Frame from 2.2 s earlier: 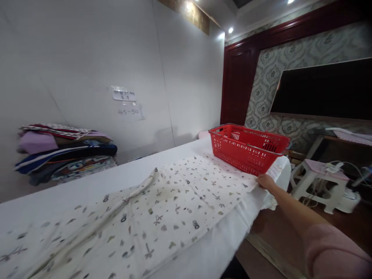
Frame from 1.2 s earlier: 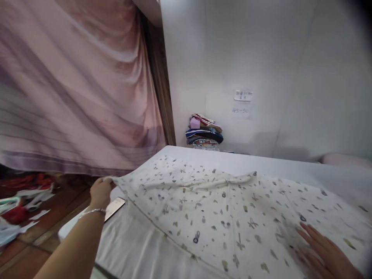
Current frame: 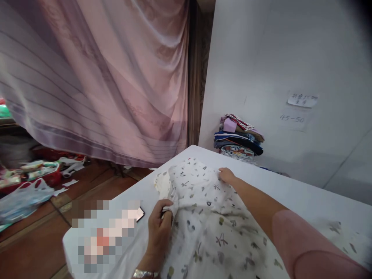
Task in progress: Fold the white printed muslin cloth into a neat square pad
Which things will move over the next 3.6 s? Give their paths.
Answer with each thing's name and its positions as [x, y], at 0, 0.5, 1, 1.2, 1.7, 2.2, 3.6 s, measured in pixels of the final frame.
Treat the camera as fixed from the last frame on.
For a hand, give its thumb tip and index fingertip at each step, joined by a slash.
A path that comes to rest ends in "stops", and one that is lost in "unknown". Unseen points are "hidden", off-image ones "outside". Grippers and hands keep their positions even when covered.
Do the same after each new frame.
white printed muslin cloth: [218, 229] [213, 218] [210, 219] [213, 221] [213, 216] [211, 216] [208, 217]
right hand: [221, 175]/[218, 172] [219, 158]/[217, 159] [197, 165]/[195, 166] [192, 164]/[191, 167] [203, 160]/[203, 162] [203, 158]/[204, 161] unknown

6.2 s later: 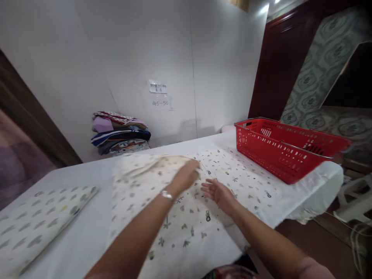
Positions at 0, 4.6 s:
white printed muslin cloth: [183, 201] [183, 110]
left hand: [207, 171]/[210, 174] [81, 69]/[88, 93]
right hand: [213, 179]/[206, 181] [247, 100]/[247, 96]

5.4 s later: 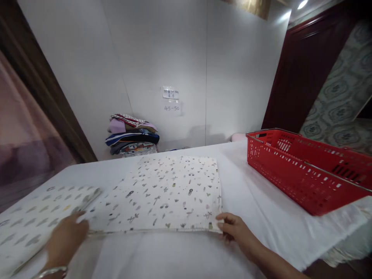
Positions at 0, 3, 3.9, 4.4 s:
white printed muslin cloth: [166, 194] [170, 145] [183, 191] [186, 190]
right hand: [217, 223]/[216, 221] [230, 138]/[232, 138] [235, 213]/[231, 204] [235, 215]/[231, 207]

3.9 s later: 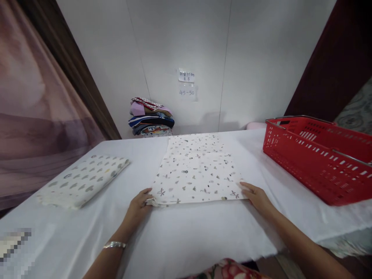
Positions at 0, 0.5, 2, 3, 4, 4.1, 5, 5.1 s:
left hand: [151, 203]/[155, 200] [173, 206]/[176, 197] [219, 196]/[222, 195] [232, 195]/[237, 190] [218, 191]/[222, 192] [218, 191]/[223, 191] [209, 192]/[216, 190] [205, 192]/[212, 189]
right hand: [244, 192]/[241, 184] [244, 193]/[241, 187] [246, 194]/[238, 187] [249, 183]/[246, 185] [249, 193]/[247, 189] [250, 194]/[248, 190] [248, 191]/[250, 195] [248, 192]/[251, 195]

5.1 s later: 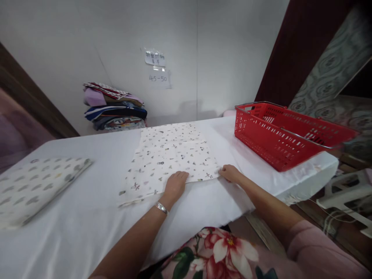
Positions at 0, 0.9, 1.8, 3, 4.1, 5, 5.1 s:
left hand: [181, 180]/[188, 176] [183, 185]/[184, 184] [172, 166]/[173, 169] [166, 153]/[166, 155] [179, 184]/[181, 180] [183, 182]/[182, 184] [182, 182]/[181, 185]
right hand: [220, 173]/[223, 176] [224, 171]/[225, 173] [203, 159]/[203, 162] [201, 145]/[201, 147] [206, 172]/[203, 172] [210, 175]/[206, 176] [210, 175]/[206, 176]

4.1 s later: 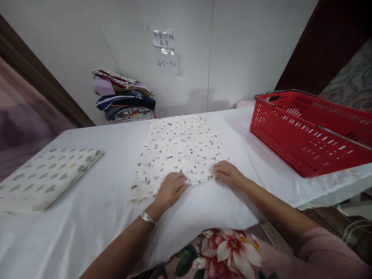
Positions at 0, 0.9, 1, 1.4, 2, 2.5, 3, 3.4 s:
right hand: [216, 172]/[212, 172] [221, 175]/[216, 176] [220, 175]/[216, 176] [220, 176]/[215, 176] [240, 175]/[234, 173] [237, 175]/[232, 175] [235, 173]/[234, 175] [238, 176]/[237, 178]

